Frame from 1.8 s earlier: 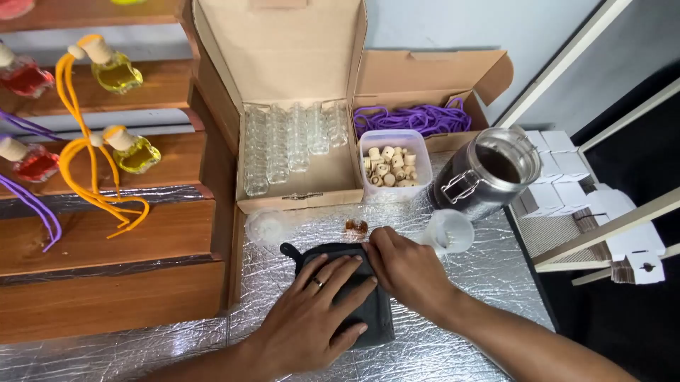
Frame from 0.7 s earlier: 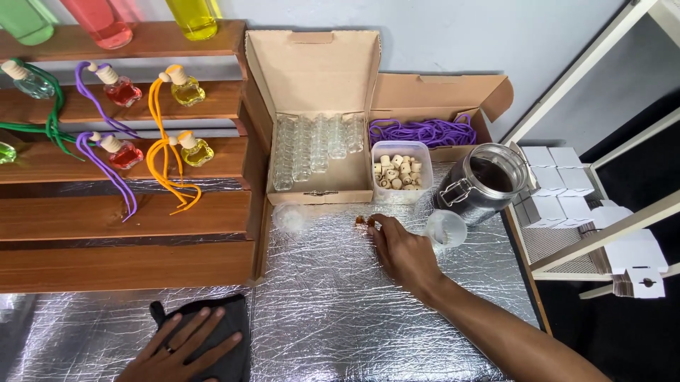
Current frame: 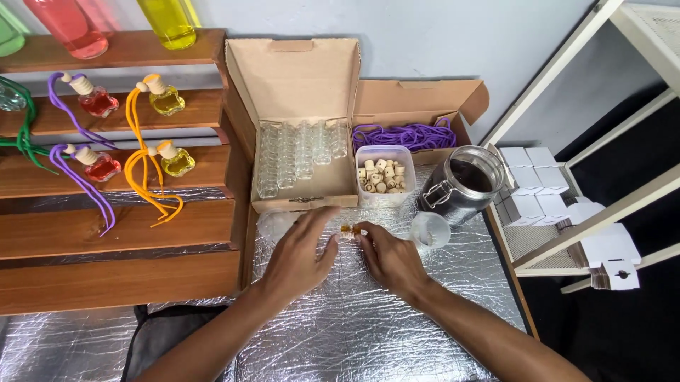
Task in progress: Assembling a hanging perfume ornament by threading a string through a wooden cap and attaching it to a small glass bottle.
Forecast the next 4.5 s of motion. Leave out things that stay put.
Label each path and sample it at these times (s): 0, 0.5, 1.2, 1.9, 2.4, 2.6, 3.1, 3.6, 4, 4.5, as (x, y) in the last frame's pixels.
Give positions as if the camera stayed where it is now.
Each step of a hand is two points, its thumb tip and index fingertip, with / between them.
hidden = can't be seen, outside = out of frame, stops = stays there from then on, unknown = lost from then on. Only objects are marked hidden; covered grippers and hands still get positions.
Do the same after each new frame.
small glass bottle of amber perfume: (351, 230) (345, 211) (342, 208) (324, 206) (325, 221) (340, 266) (333, 249) (324, 235) (325, 247) (322, 240)
left hand: (333, 239)/(339, 211) (343, 230)/(353, 210) (339, 230)/(350, 216) (330, 226)/(333, 205) (331, 231)/(338, 214) (348, 268)/(362, 257) (338, 249)/(352, 232) (332, 240)/(345, 222) (336, 248)/(350, 231) (334, 241)/(346, 223)
right hand: (361, 241)/(358, 231) (364, 241)/(360, 232) (353, 248)/(352, 227) (368, 233)/(356, 221) (378, 232)/(363, 227) (385, 242)/(371, 237) (374, 250)/(361, 250) (375, 164)/(369, 162) (363, 175)/(362, 173) (367, 170)/(360, 162)

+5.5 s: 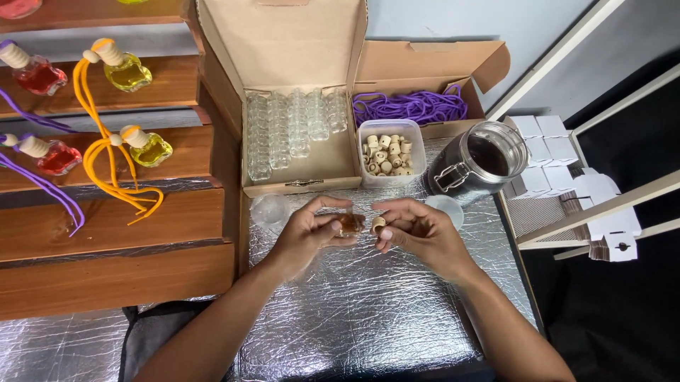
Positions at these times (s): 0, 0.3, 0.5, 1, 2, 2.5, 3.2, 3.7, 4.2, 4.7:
small glass bottle of amber perfume: (351, 223) (345, 214) (355, 238) (350, 227) (354, 229) (349, 223) (345, 219) (334, 210) (345, 222) (348, 228)
left hand: (340, 225)/(352, 205) (335, 215)/(342, 194) (349, 234)/(362, 218) (342, 224)/(352, 206) (344, 229)/(355, 210) (340, 223)/(350, 203) (337, 220)/(345, 198) (327, 211)/(331, 188) (337, 224)/(345, 202) (338, 228)/(346, 205)
right hand: (384, 236)/(375, 208) (384, 232)/(379, 206) (382, 230)/(378, 205) (379, 232)/(377, 209) (375, 232)/(371, 212) (371, 234)/(368, 214) (372, 233)/(368, 211) (364, 235)/(363, 221) (364, 235)/(362, 227) (401, 111)/(405, 109)

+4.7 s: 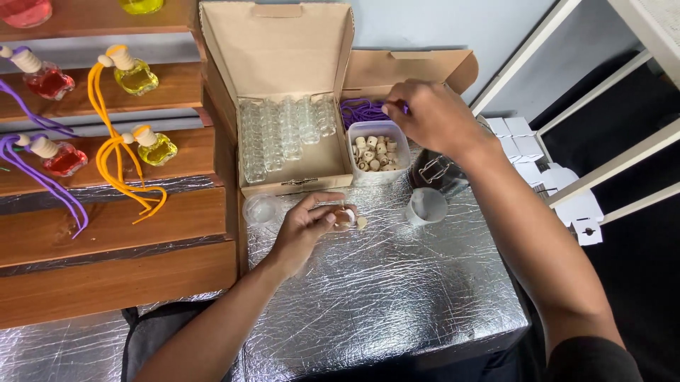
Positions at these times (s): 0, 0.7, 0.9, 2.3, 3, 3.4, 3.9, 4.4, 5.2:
small glass bottle of amber perfume: (344, 218) (347, 220) (339, 209) (336, 204) (351, 220) (349, 218) (338, 204) (332, 197) (346, 213)
left hand: (335, 217)/(342, 196) (337, 215)/(344, 193) (330, 208)/(336, 187) (330, 203)/(333, 183) (343, 215)/(351, 197) (342, 215)/(350, 198) (332, 205)/(336, 185) (324, 199)/(324, 179) (338, 212)/(345, 193)
right hand: (389, 107)/(391, 106) (378, 91)/(379, 101) (387, 91)/(378, 92) (384, 236)/(377, 233) (356, 287)/(350, 282) (374, 256)/(368, 251) (364, 251)/(365, 253) (367, 227)/(362, 215) (363, 219)/(359, 207)

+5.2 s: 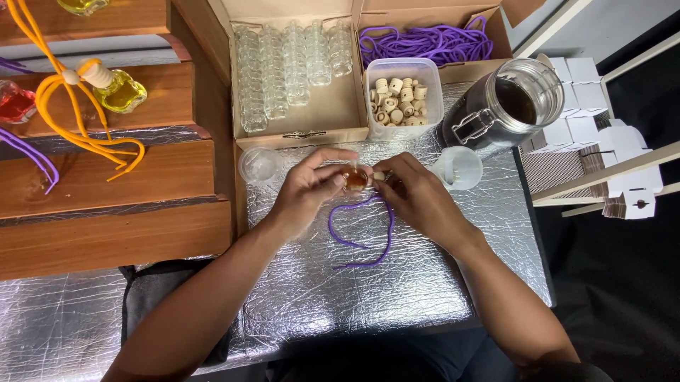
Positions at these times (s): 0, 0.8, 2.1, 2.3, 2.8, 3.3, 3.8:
small glass bottle of amber perfume: (357, 178) (347, 169) (337, 166) stops
wooden bottle cap: (378, 176) (377, 176) (371, 176) (370, 178) (363, 183) (354, 175) (353, 177)
left hand: (347, 177)/(357, 154) (345, 174)/(347, 144) (332, 173)/(340, 154) (338, 182)/(347, 170) (356, 195)/(361, 175) (351, 187)/(352, 170) (351, 184)/(357, 168)
right hand: (377, 186)/(373, 171) (376, 181)/(369, 171) (374, 184)/(367, 167) (373, 184)/(366, 168) (371, 188)/(360, 170) (373, 188)/(367, 182) (351, 264)/(346, 257)

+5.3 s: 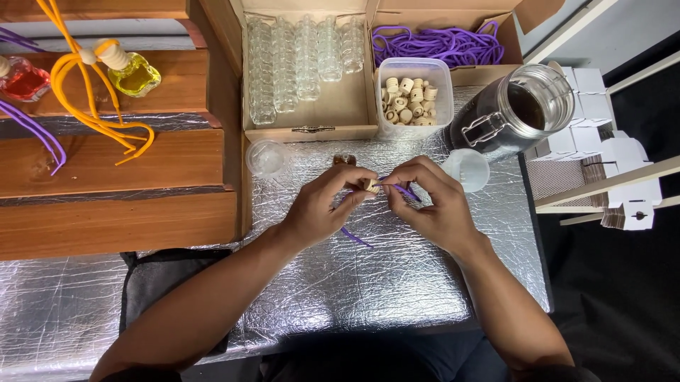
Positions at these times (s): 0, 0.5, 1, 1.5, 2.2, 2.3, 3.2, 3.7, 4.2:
purple cord: (406, 193) (405, 193) (407, 191) (401, 193) (398, 193) (400, 189) (351, 236) (396, 187) (397, 190)
left hand: (365, 194)/(372, 175) (362, 194)/(375, 177) (358, 190)/(370, 169) (353, 187)/(367, 169) (357, 188)/(368, 169) (359, 190)/(369, 170) (360, 188)/(360, 165) (357, 181)/(358, 174) (357, 180)/(360, 178)
right hand: (387, 187)/(387, 182) (387, 185)/(386, 182) (384, 183)/(385, 181) (376, 186)/(372, 175) (373, 188)/(374, 177) (371, 184)/(375, 167) (372, 191)/(368, 171) stops

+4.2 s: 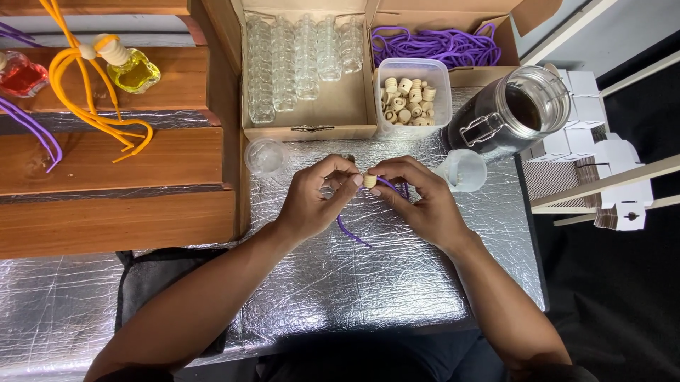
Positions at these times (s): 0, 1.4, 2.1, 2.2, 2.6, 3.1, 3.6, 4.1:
wooden bottle cap: (370, 180) (379, 175) (385, 170) (386, 169) (389, 165) (393, 164) stops
purple cord: (396, 189) (398, 179) (402, 175) (403, 173) (406, 171) stops
left hand: (357, 179)/(360, 177) (360, 182)/(368, 168) (361, 186)/(372, 166) (360, 188)/(372, 163) (362, 200)/(375, 163) (361, 212)/(379, 162) (361, 219)/(379, 163) (360, 221)/(379, 164)
right hand: (375, 188)/(370, 170) (384, 182)/(380, 164) (388, 178)/(385, 158) (390, 177)/(387, 157) (393, 174)/(390, 155) (396, 174)/(394, 152) stops

